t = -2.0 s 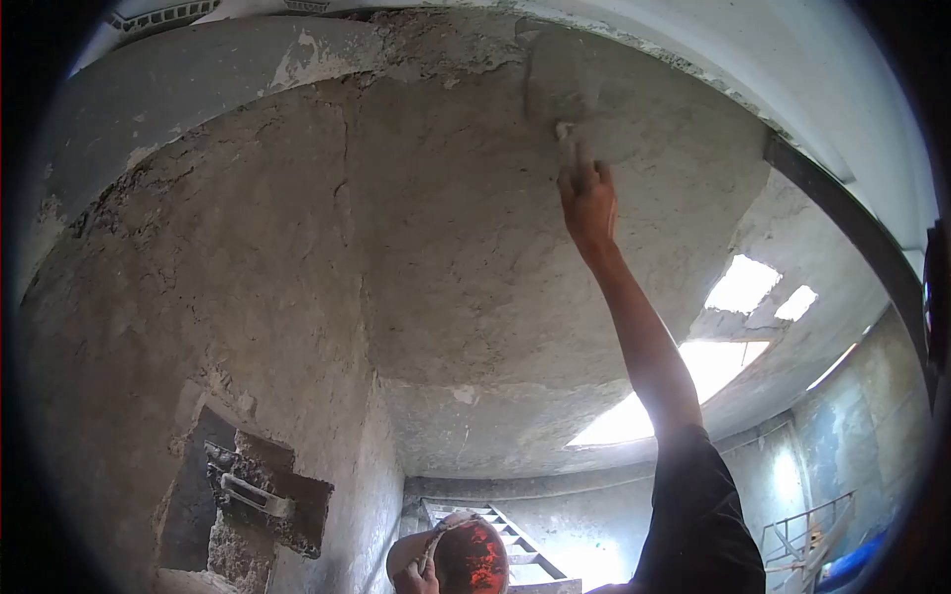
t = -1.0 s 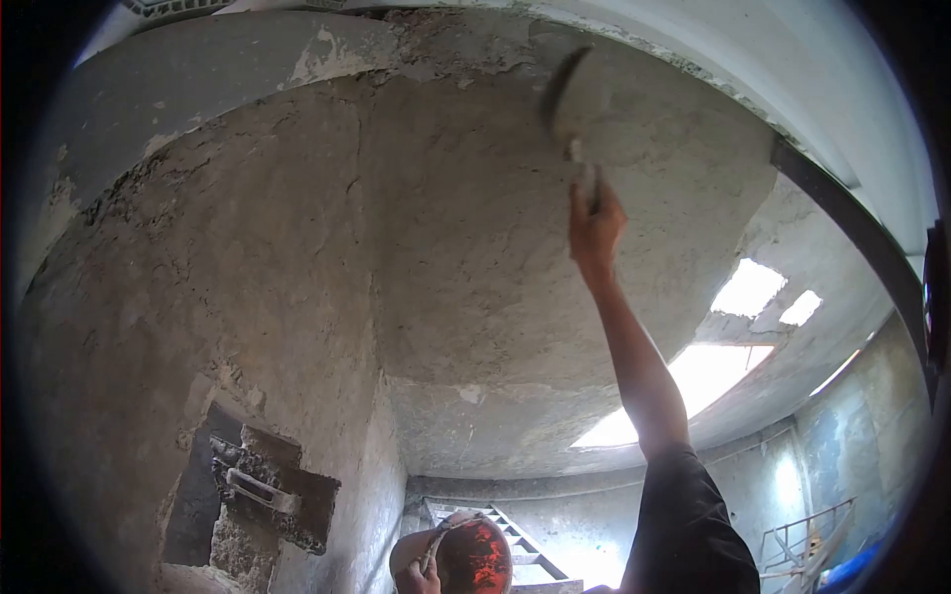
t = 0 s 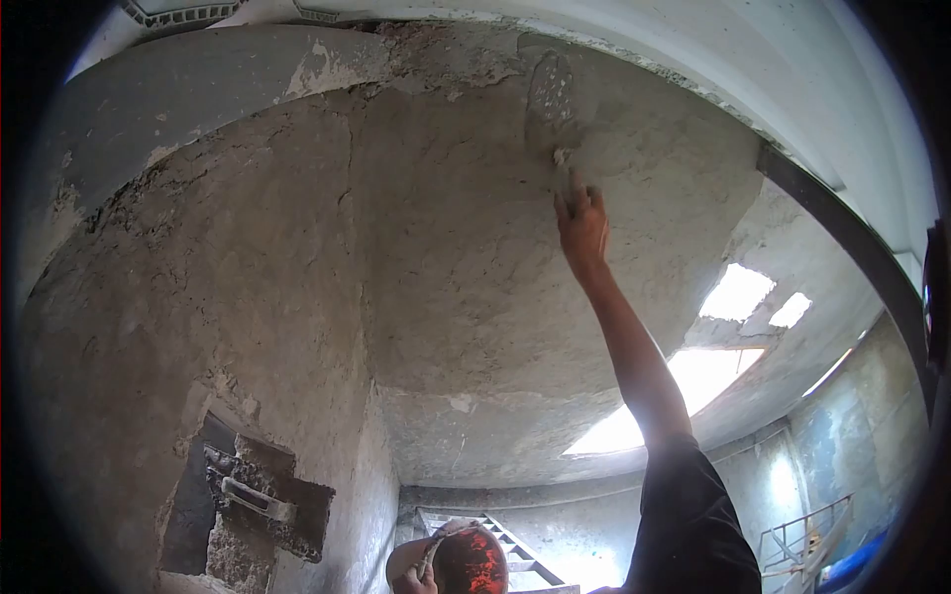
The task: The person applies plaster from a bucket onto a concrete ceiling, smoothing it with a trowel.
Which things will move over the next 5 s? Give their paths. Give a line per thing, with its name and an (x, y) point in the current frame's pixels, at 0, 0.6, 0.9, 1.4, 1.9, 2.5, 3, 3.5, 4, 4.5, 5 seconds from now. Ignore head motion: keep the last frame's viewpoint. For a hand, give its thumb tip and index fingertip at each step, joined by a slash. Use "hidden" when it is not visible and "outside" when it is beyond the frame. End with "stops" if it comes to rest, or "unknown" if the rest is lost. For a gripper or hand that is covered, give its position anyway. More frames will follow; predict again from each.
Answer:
pointed steel trowel: (556, 131) (504, 129) (492, 138) (413, 231) (552, 575) (536, 563) (533, 577) (512, 590) (553, 552) (598, 250) (542, 93)
orange plaster bucket: (453, 563) (453, 564) (450, 564) (448, 574) (470, 572) (525, 573) (557, 580) (566, 570) (523, 547) (463, 551) (445, 546)
left hand: (426, 564)/(420, 571) (425, 567)/(415, 573) (425, 567)/(415, 574) (429, 569)/(423, 577) (445, 570)/(431, 583) (490, 556)/(472, 562) (542, 553)/(527, 552) (549, 540)/(531, 544) (478, 528)/(466, 537) (436, 546)/(430, 560) (425, 544)/(423, 556)
right hand: (561, 198)/(576, 170) (506, 192)/(520, 171) (505, 207)/(520, 180) (453, 274)/(458, 245) outside/(585, 585) (564, 574)/(554, 568) (555, 586)/(543, 578) outside/(532, 587) (591, 580)/(579, 568) (607, 317)/(596, 298) (599, 141)/(593, 106)

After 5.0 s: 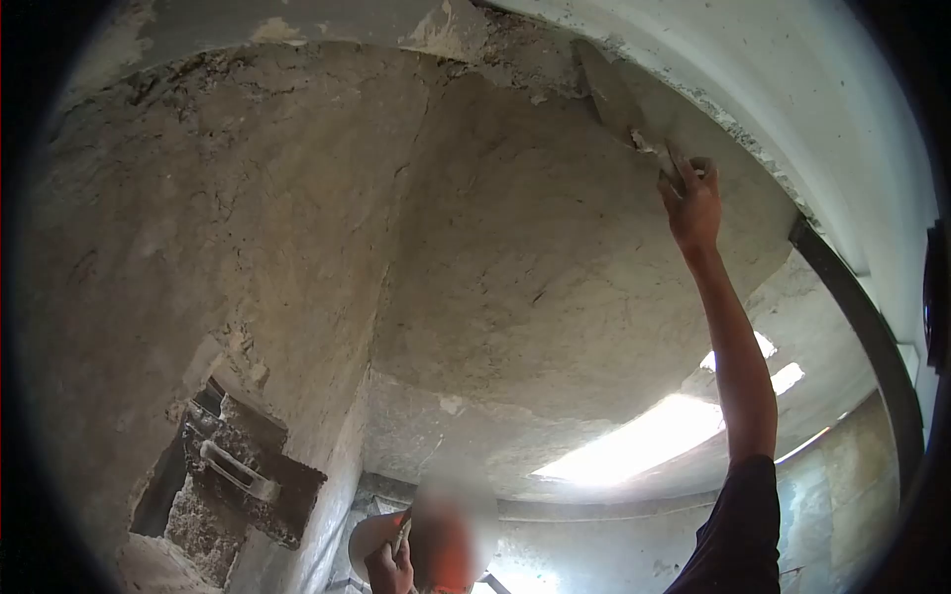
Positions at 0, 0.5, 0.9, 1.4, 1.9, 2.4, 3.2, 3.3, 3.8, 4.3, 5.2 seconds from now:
pointed steel trowel: (627, 122) (640, 117) (675, 176) (635, 111) (699, 180) (552, 123) (552, 170) (589, 153) (544, 170) (561, 137) (598, 124)
orange plaster bucket: (421, 548) (424, 552) (428, 555) (428, 555) (430, 561) (420, 566) stops
right hand: (668, 182)/(672, 148) (674, 178)/(674, 144) (687, 242)/(696, 209) (671, 174)/(671, 137) (692, 244)/(712, 219) (548, 193)/(571, 163) (581, 237)/(586, 206) (605, 226)/(616, 195) (584, 221)/(584, 186) (592, 195)/(597, 162) (610, 185)/(623, 157)

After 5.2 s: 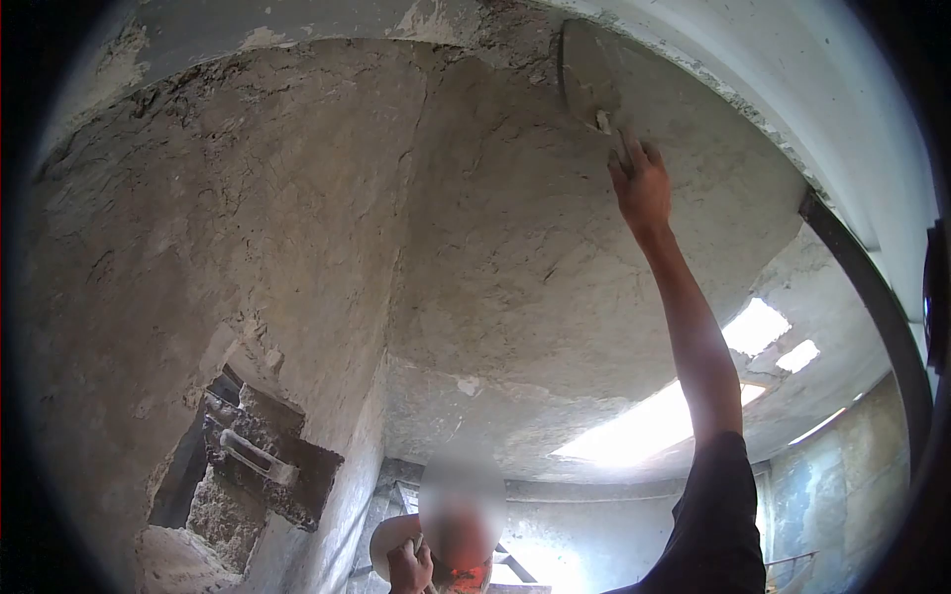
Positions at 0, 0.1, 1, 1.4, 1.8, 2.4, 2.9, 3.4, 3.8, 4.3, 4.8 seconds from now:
pointed steel trowel: (597, 99) (587, 97) (538, 139) (520, 150) (548, 127) (546, 133) (576, 104) (527, 142) (516, 184) (573, 160) (584, 199)
right hand: (613, 160)/(624, 132) (600, 156)/(611, 126) (571, 212)/(573, 179) (560, 206)/(560, 175) (572, 198)/(576, 168) (570, 194)/(574, 163) (583, 166)/(592, 134) (560, 207)/(566, 180) (550, 244)/(548, 215) (587, 227)/(593, 196) (593, 264)/(598, 234)

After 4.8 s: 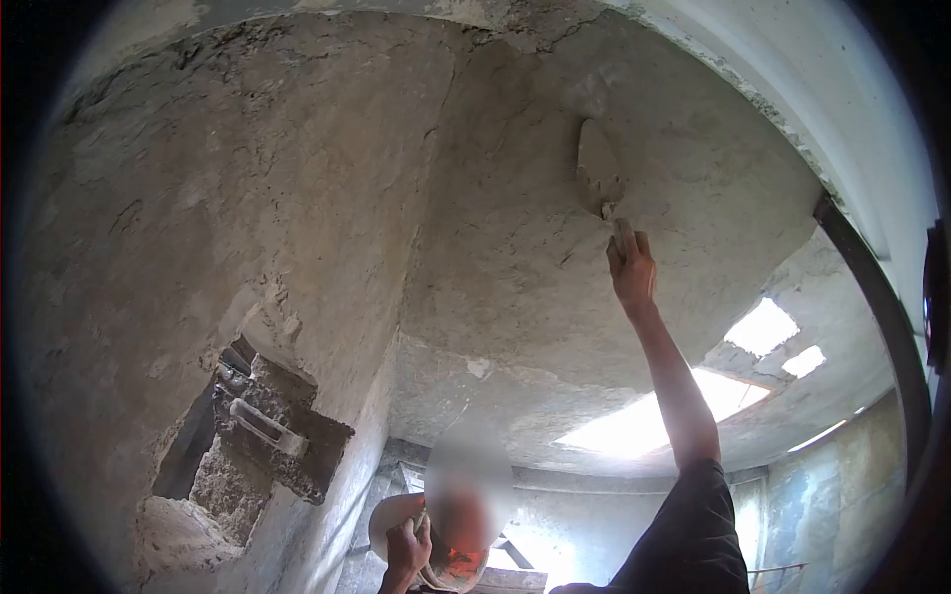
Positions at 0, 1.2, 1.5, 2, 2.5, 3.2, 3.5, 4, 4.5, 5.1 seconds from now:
pointed steel trowel: (605, 186) (624, 96) (608, 357) (511, 562) (521, 540) (504, 565) (513, 572) (532, 536) (610, 253) (607, 55)
orange plaster bucket: (438, 535) (437, 534) (435, 539) (470, 537) (531, 554) (563, 555) (535, 541) (512, 514) (462, 487) (441, 499)
left hand: (428, 520)/(418, 528) (428, 520)/(418, 530) (428, 527)/(418, 536) (446, 524)/(429, 524) (514, 531)/(496, 530) (554, 527)/(537, 528) (516, 508)/(494, 513) (471, 495)/(460, 503) (450, 470)/(439, 485) (436, 487)/(425, 500)
right hand: (610, 250)/(617, 220) (646, 161)/(651, 132) (619, 400)/(628, 393) (546, 580)/(548, 572) (546, 552)/(542, 547) (537, 577)/(532, 567) (560, 589)/(546, 575) (570, 565)/(562, 548) (620, 333)/(610, 314) (662, 123)/(659, 83)

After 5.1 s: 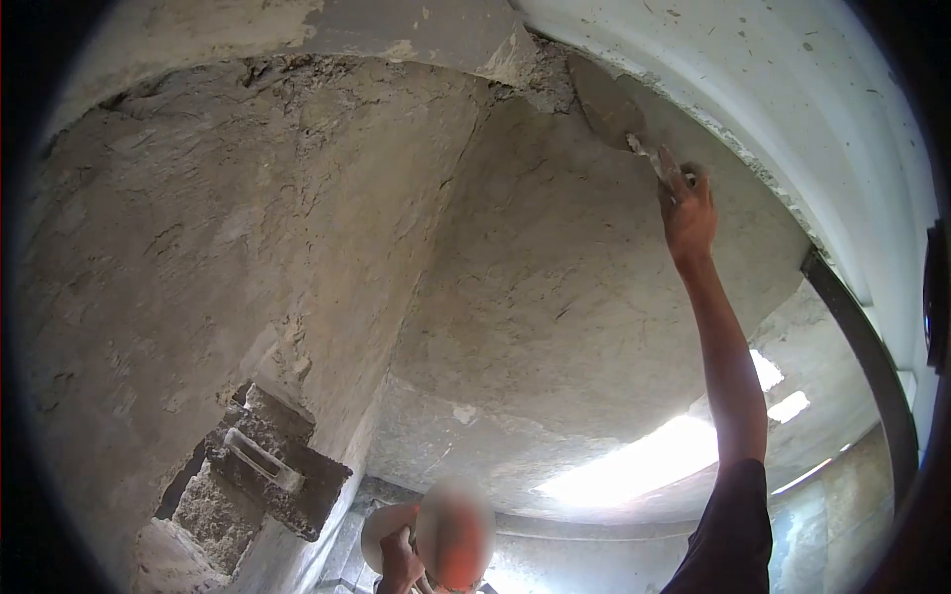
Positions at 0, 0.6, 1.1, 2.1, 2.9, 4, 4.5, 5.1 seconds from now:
pointed steel trowel: (621, 122) (677, 173) (630, 130) (630, 134) (695, 214) (590, 145) (584, 164) (564, 179)
right hand: (666, 189)/(668, 152) (704, 247)/(703, 209) (683, 195)/(664, 160) (668, 203)/(667, 165) (678, 275)/(701, 246) (610, 214)/(615, 180) (602, 242)/(608, 205) (588, 254)/(591, 217)

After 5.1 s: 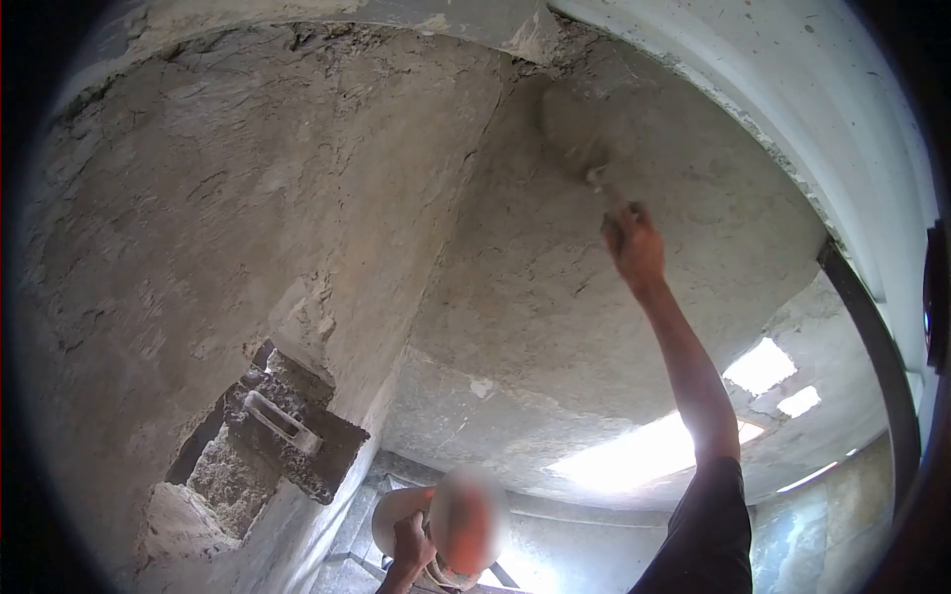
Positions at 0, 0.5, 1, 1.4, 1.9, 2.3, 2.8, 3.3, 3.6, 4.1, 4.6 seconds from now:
pointed steel trowel: (585, 154) (517, 286) (516, 564) (507, 559) (501, 579) (506, 583) (533, 531) (584, 246) (617, 130) (645, 126) (629, 107)
orange plaster bucket: (441, 527) (441, 532) (455, 537) (504, 558) (554, 568) (547, 560) (493, 532) (432, 526) stops
left hand: (439, 514)/(427, 525) (438, 518)/(426, 528) (449, 523)/(435, 531) (487, 533)/(468, 541) (540, 545)/(519, 553) (535, 533)/(514, 539) (463, 515)/(445, 524) (420, 514)/(410, 528) (420, 507)/(410, 517) stops
right hand: (608, 228)/(611, 192) (553, 333)/(549, 300) outside/(542, 586) (531, 583)/(531, 569) outside/(524, 587) outside/(532, 587) (564, 575)/(554, 552) (609, 308)/(621, 284) (645, 198)/(652, 165) (669, 195)/(675, 166) (657, 174)/(662, 145)

